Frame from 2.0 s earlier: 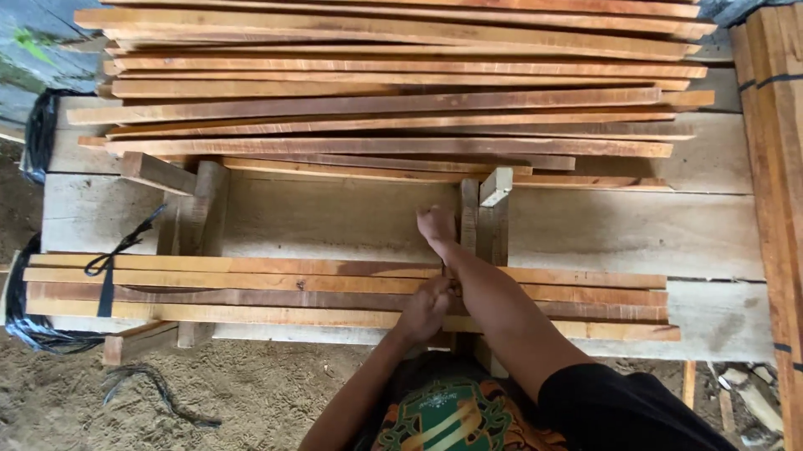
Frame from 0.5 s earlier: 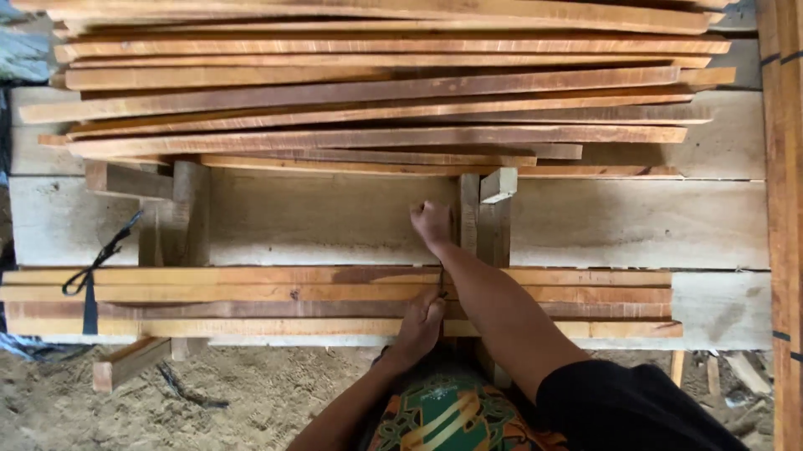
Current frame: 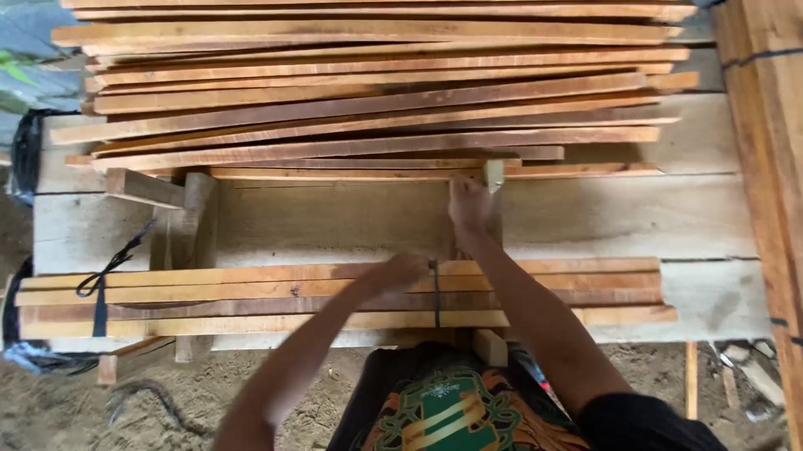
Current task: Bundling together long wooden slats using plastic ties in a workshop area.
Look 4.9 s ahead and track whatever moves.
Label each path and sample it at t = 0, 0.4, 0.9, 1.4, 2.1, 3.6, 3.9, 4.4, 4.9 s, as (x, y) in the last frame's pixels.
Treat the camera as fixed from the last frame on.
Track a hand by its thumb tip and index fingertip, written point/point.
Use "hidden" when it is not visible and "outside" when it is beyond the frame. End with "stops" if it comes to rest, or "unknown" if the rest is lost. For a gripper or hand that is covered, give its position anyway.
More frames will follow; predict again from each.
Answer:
left hand: (426, 270)/(430, 273) (410, 226)/(407, 242) (415, 229)/(413, 234) (424, 229)/(423, 246) (431, 252)/(424, 246) (430, 246)/(427, 251) (427, 257)/(426, 252) (431, 260)/(415, 264) (429, 262)/(426, 269)
right hand: (456, 184)/(463, 201) (452, 252)/(451, 265) (443, 266)/(431, 245) (446, 267)/(436, 255) (444, 228)/(431, 212) (430, 249)/(424, 237) (433, 252)/(430, 248) (435, 253)/(432, 254) (437, 255)/(435, 257)

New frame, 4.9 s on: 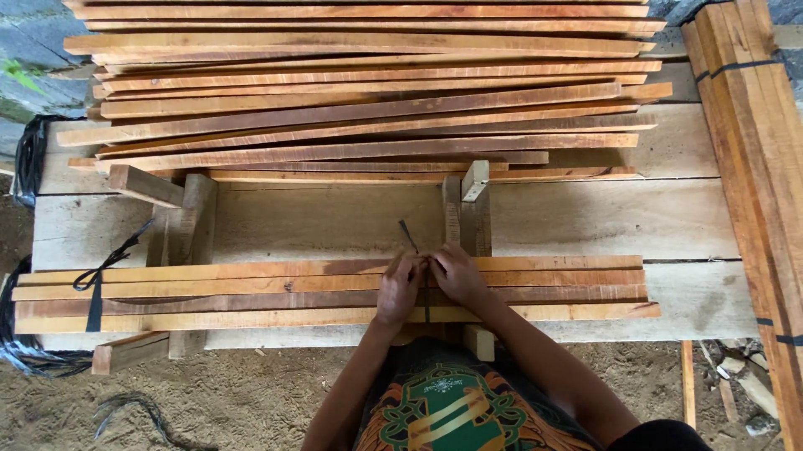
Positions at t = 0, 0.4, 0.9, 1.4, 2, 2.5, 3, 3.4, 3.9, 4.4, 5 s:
bundle of wooden slats: (334, 293) (334, 293) (334, 293) (334, 293) (334, 293) (334, 293) (334, 293) (334, 293) (343, 275) (344, 271) (370, 265)
black plastic tie: (427, 269) (427, 271) (426, 271) (424, 270) (424, 270) (426, 268) (423, 260) (447, 267) stops
left hand: (422, 264)/(419, 271) (425, 265)/(409, 272) (413, 268)/(406, 262) (419, 261)/(415, 255) (426, 266)/(418, 258) (420, 261)/(417, 258) (421, 266)/(419, 269) (341, 252)/(337, 257) (325, 247)/(313, 246) (319, 241)/(311, 241) (343, 281)/(327, 241)
right hand: (430, 258)/(428, 260) (428, 258)/(428, 260) (428, 257)/(433, 265) (430, 256)/(432, 264) (430, 251)/(430, 253) (432, 247)/(430, 239) (413, 210)/(410, 210) (435, 229)/(443, 215) (470, 230)/(478, 248) (465, 229)/(479, 232) (379, 301)/(378, 251)

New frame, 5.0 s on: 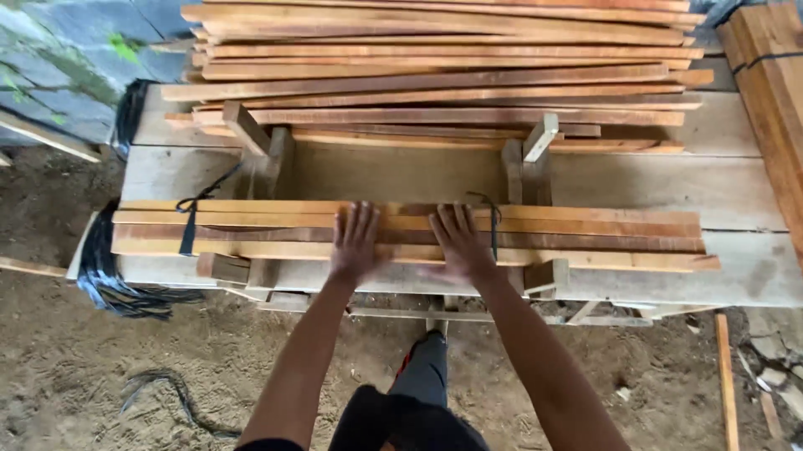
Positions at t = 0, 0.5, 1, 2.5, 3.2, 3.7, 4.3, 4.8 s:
bundle of wooden slats: (412, 233) (412, 233) (412, 233) (405, 177) (412, 184) (411, 199) (416, 241) (412, 210)
left hand: (392, 246)/(380, 205) (374, 268)/(400, 224) (375, 255)/(397, 221) (343, 192)/(333, 163) (353, 200)/(350, 159) (348, 208)/(341, 188) (353, 255)/(341, 230) (366, 202)/(348, 175)
right hand: (425, 264)/(429, 212) (461, 268)/(435, 223) (453, 268)/(431, 220) (457, 189)/(474, 167) (453, 196)/(467, 167) (457, 212)/(472, 190) (459, 253)/(478, 231) (452, 205)/(470, 174)

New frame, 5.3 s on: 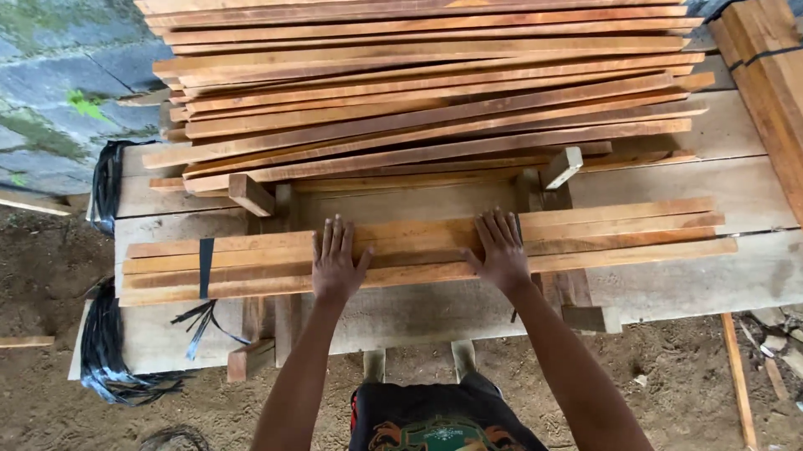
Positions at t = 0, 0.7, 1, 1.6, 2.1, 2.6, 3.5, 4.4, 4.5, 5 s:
bundle of wooden slats: (424, 253) (424, 261) (427, 260) (429, 275) (429, 272) (431, 256) (443, 301) (386, 270) (384, 265) (401, 268)
left hand: (373, 249)/(350, 222) (367, 254)/(355, 235) (363, 274)/(373, 246) (353, 282)/(354, 257) (358, 275)/(344, 249) (353, 263)/(343, 235) (363, 310)/(346, 278) (337, 256)/(321, 227) (335, 256)/(321, 226) (329, 249)/(315, 220)
right hand: (460, 248)/(476, 217) (462, 261)/(473, 232) (480, 260)/(465, 231) (494, 270)/(487, 242) (482, 262)/(500, 232) (469, 246)/(489, 218) (481, 290)/(497, 261) (448, 238)/(457, 214) (451, 237)/(460, 214) (443, 228)/(456, 207)

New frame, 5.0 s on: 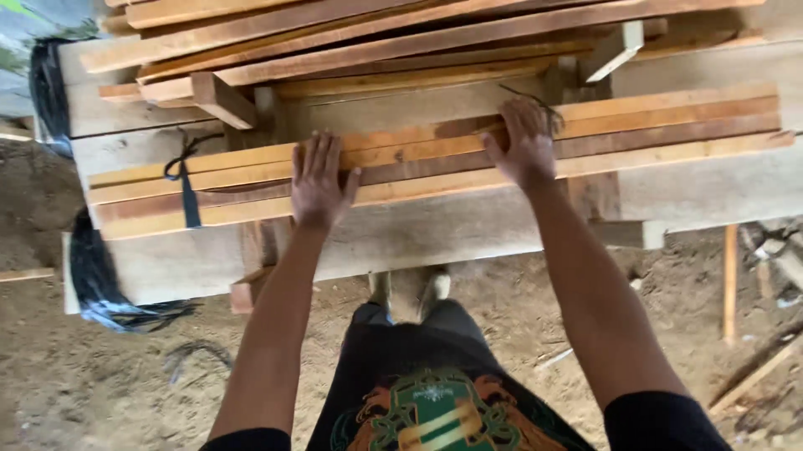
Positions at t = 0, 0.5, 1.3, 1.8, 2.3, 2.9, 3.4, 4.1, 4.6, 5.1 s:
bundle of wooden slats: (433, 159) (433, 159) (433, 159) (433, 159) (433, 159) (433, 159) (433, 159) (433, 159) (433, 159) (513, 200)
left hand: (358, 173)/(340, 142) (348, 163)/(330, 145) (349, 162)/(325, 145) (351, 163)/(328, 148) (352, 165)/(332, 151) (355, 163)/(335, 156) (354, 162)/(336, 152) (353, 165)/(338, 154) (375, 197)/(359, 179) (403, 207)/(414, 211)
right hand: (483, 139)/(499, 113) (487, 139)/(507, 113) (487, 146)/(506, 118) (488, 149)/(508, 121) (491, 150)/(508, 123) (488, 144)/(517, 131) (484, 146)/(512, 126) (481, 156)/(503, 124) (487, 143)/(510, 127) (460, 171)/(500, 169)

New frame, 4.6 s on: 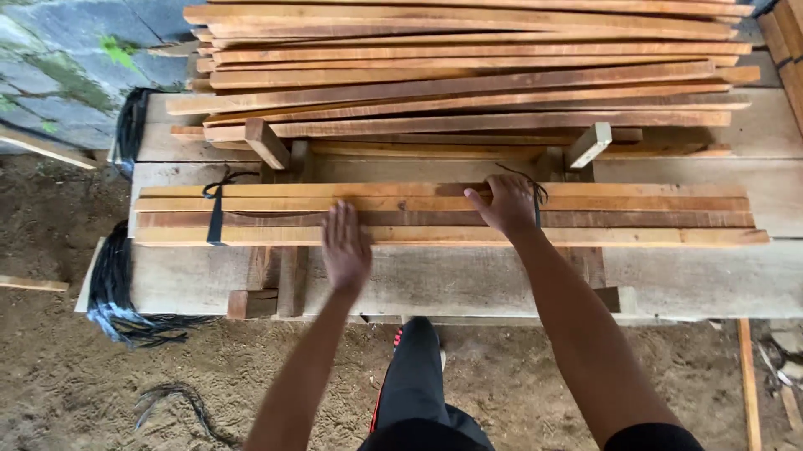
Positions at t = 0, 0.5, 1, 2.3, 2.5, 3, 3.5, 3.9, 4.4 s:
bundle of wooden slats: (445, 214) (475, 236) (476, 189) outside outside outside outside outside outside
left hand: (366, 227)/(354, 208) (390, 241)/(400, 248) (389, 191)/(394, 179) (688, 172)/(683, 184) (767, 173)/(756, 191) (754, 192)/(752, 208) outside/(799, 188) outside/(786, 177) outside/(792, 189)
right hand: (468, 196)/(489, 187) (439, 212)/(477, 219) (501, 158)/(552, 163) outside outside outside outside outside outside

